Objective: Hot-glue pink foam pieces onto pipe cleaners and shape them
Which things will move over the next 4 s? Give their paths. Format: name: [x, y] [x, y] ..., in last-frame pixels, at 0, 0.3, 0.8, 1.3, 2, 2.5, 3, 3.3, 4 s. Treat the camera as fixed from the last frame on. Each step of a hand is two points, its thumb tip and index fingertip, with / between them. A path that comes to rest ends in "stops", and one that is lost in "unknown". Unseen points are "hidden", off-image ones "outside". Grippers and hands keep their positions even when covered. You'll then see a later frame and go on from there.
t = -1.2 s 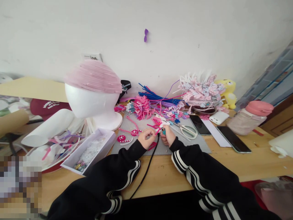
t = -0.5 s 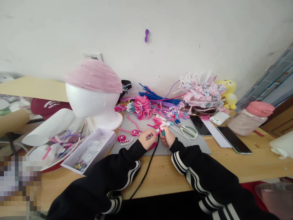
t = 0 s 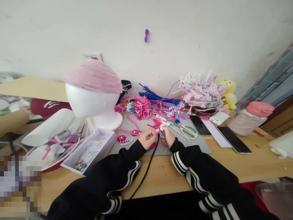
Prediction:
teal lighter: [163, 133] [164, 132] [168, 129] [168, 129] [170, 127] [171, 128] [169, 127] [169, 128] [166, 129]
short pink ribbon piece: [157, 133] [158, 132] [165, 156] [165, 156] [165, 156] [168, 152] [151, 133] hidden hidden
left hand: [156, 135]/[154, 140] [156, 135]/[154, 139] [152, 133]/[151, 136] [148, 130]/[151, 126] [163, 149]/[163, 147] [162, 150]/[162, 150] [153, 136]/[153, 133] [150, 136]/[153, 131] [156, 131]/[153, 127]
right hand: [161, 126]/[164, 135] [164, 124]/[164, 135] [170, 121]/[167, 133] [170, 121]/[167, 132] [172, 120]/[168, 131] [173, 120]/[169, 131] [172, 120]/[168, 131] [171, 120]/[167, 131] [166, 121]/[166, 133]

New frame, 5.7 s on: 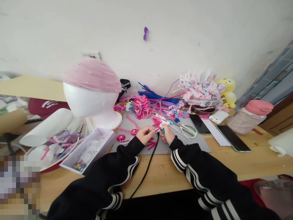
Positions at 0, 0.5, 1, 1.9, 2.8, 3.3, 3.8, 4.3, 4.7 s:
teal lighter: [163, 131] [164, 128] [165, 126] [163, 131] [164, 130] [163, 130] [163, 131] [166, 129] [168, 127]
short pink ribbon piece: [157, 130] [155, 129] [156, 130] [155, 129] [158, 130] [158, 131] [157, 131] [157, 132] [150, 130]
left hand: [157, 130]/[153, 134] [155, 129]/[153, 133] [155, 131]/[154, 130] [154, 130]/[153, 134] [155, 132]/[154, 137] [156, 133]/[155, 137] [155, 133]/[154, 136] [153, 133]/[153, 138] [151, 130]/[152, 129]
right hand: [161, 123]/[164, 134] [155, 130]/[157, 131] [157, 128]/[159, 130] [162, 122]/[162, 134] [162, 123]/[164, 133] [161, 124]/[164, 133] [162, 125]/[164, 134] [170, 120]/[166, 132] [172, 119]/[166, 130]

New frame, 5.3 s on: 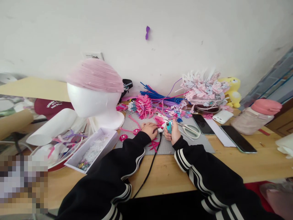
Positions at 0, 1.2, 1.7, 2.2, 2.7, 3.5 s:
right hand: [173, 119]/[167, 131] [168, 121]/[169, 132] [167, 123]/[168, 132] [166, 123]/[168, 132] [167, 123]/[168, 132] [160, 127]/[160, 130]

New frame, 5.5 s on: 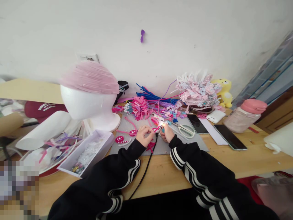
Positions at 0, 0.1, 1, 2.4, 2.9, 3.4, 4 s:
teal lighter: hidden [162, 130] [163, 131] [165, 127] [166, 124] stops
left hand: [153, 132]/[153, 136] [153, 132]/[153, 136] [154, 133]/[153, 136] [152, 132]/[153, 133] [151, 130]/[154, 128] [155, 134]/[156, 132] [155, 134]/[153, 132]

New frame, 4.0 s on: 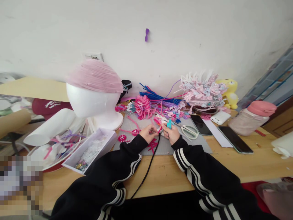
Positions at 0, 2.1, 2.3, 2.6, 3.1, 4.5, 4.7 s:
teal lighter: [169, 125] [166, 130] [166, 130] [166, 131] [166, 131] [165, 128] [166, 127]
right hand: [161, 125]/[163, 126] [165, 123]/[166, 133] unknown

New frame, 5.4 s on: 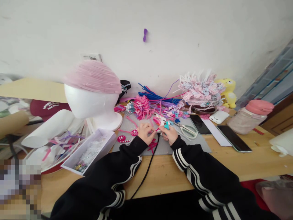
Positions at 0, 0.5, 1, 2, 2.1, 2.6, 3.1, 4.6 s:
teal lighter: [167, 125] [166, 130] [165, 130] [164, 131] [164, 131] [164, 131] [164, 132] [166, 128]
left hand: [156, 132]/[154, 133] [155, 130]/[154, 132] [155, 130]/[155, 133] [156, 131]/[155, 134] [156, 131]/[155, 134] [156, 131]/[155, 134] [156, 131]/[155, 134] [152, 126]/[152, 127]
right hand: [159, 127]/[162, 130] [165, 120]/[163, 131] [164, 122]/[165, 133] [161, 124]/[163, 133] [161, 124]/[163, 132] [163, 126]/[164, 133] [162, 126]/[163, 134] [168, 120]/[165, 131]

